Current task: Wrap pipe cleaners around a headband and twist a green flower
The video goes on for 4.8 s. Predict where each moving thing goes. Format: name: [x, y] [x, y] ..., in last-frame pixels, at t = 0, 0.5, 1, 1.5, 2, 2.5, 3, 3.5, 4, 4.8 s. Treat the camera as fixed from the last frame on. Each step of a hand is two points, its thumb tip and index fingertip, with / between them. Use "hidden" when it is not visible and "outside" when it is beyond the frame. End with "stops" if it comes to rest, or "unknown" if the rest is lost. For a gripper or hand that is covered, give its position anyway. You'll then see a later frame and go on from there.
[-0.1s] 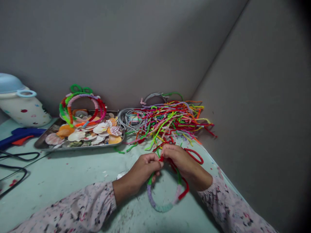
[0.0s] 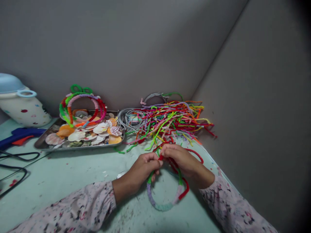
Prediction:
multicolored pipe-cleaner-wrapped headband: [164, 208] [163, 205] [161, 200] [159, 196] [160, 205] [162, 207] [165, 212] [164, 208] [162, 204] [163, 200]
left hand: [163, 163]/[160, 167] [162, 163]/[159, 166] [160, 160]/[158, 164] [156, 152]/[157, 151] [157, 154]/[156, 152] [156, 153]/[156, 153] [155, 152]/[156, 154] [155, 148]/[157, 156] [154, 149]/[155, 152] [156, 150]/[155, 151]
right hand: [164, 155]/[163, 157] [164, 157]/[160, 155] [163, 159]/[157, 145] [164, 155]/[161, 156] [161, 158]/[156, 159] [161, 158]/[156, 160] [160, 158]/[157, 163] [160, 157]/[155, 159] [162, 156]/[159, 158] [160, 153]/[161, 156]

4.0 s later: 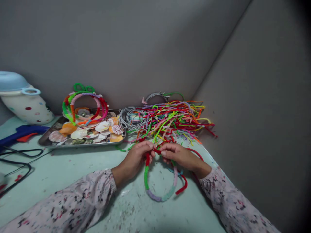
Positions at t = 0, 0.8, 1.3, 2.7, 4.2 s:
multicolored pipe-cleaner-wrapped headband: [162, 199] [163, 196] [164, 197] [166, 164] [167, 114]
left hand: [154, 146]/[155, 149] [156, 147]/[156, 148] [157, 148]/[156, 148] [149, 137]/[149, 139] [156, 144]/[155, 147]
right hand: [162, 153]/[160, 155] [161, 151]/[161, 154] [161, 150]/[160, 153] [177, 135]/[170, 138] [171, 140]/[169, 141]

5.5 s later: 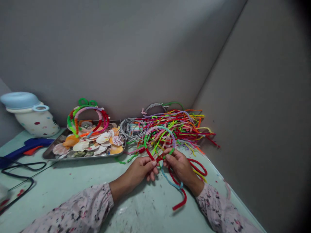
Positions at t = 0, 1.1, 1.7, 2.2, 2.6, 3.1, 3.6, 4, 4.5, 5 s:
multicolored pipe-cleaner-wrapped headband: [160, 127] [159, 126] [159, 127] [161, 137] [152, 148] [146, 170] [150, 168] stops
left hand: [159, 161]/[158, 171] [157, 161]/[157, 170] [154, 158]/[157, 155] [153, 156]/[156, 159] [140, 143]/[145, 151] [142, 145]/[145, 150] [142, 147]/[145, 151] [144, 147]/[147, 152] [149, 150]/[149, 150] [154, 157]/[150, 161]
right hand: [166, 155]/[164, 153] [164, 158]/[160, 156] [168, 154]/[165, 154] [175, 146]/[168, 147] [163, 156]/[159, 163] [155, 178]/[159, 186] [163, 157]/[161, 160] [158, 152]/[152, 147] [159, 151]/[155, 148] [158, 151]/[155, 148]

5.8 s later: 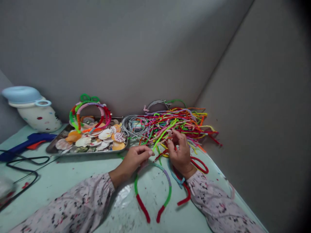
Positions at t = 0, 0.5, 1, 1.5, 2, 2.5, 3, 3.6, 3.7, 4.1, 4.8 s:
lime green pipe cleaner: [164, 133] [167, 140] [178, 137] [179, 139] [186, 147] [183, 140] [196, 138] [189, 146] [185, 138] [184, 135] [180, 134]
left hand: [153, 152]/[152, 156] [157, 158]/[155, 164] [152, 151]/[154, 151] [150, 148]/[151, 148] [152, 151]/[152, 154] [153, 150]/[154, 156] [152, 149]/[152, 155] [155, 153]/[156, 158] [155, 154]/[155, 158] [156, 155]/[155, 161] [155, 157]/[152, 163]
right hand: [170, 141]/[172, 130] [170, 142]/[164, 137] [181, 137]/[175, 134] [157, 154]/[153, 152] [159, 152]/[158, 151] [160, 150]/[156, 146] [155, 152]/[151, 149] [156, 150]/[153, 150] [157, 150]/[154, 150] [158, 149]/[156, 150] [159, 151]/[161, 157]

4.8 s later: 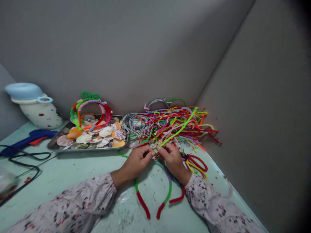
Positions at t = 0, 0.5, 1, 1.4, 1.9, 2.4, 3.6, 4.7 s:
lime green pipe cleaner: [179, 131] [181, 133] [182, 132] [177, 130] [181, 132] [197, 138] [194, 145] [189, 137]
left hand: [154, 153]/[152, 160] [155, 150]/[152, 158] [153, 150]/[152, 156] [155, 153]/[152, 159] [154, 152]/[153, 158] [151, 153]/[152, 154] [149, 153]/[149, 154] [150, 153]/[152, 158]
right hand: [158, 147]/[160, 154] [158, 147]/[160, 152] [158, 147]/[157, 147] [158, 147]/[159, 152] [159, 147]/[157, 148] [157, 150]/[156, 148] [158, 147]/[157, 151] [158, 147]/[159, 152]

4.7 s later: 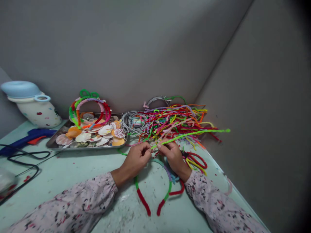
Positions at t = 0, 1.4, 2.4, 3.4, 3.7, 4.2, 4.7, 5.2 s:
lime green pipe cleaner: [190, 134] [183, 131] [183, 129] [180, 126] [176, 125] [172, 128] [183, 132] [179, 131]

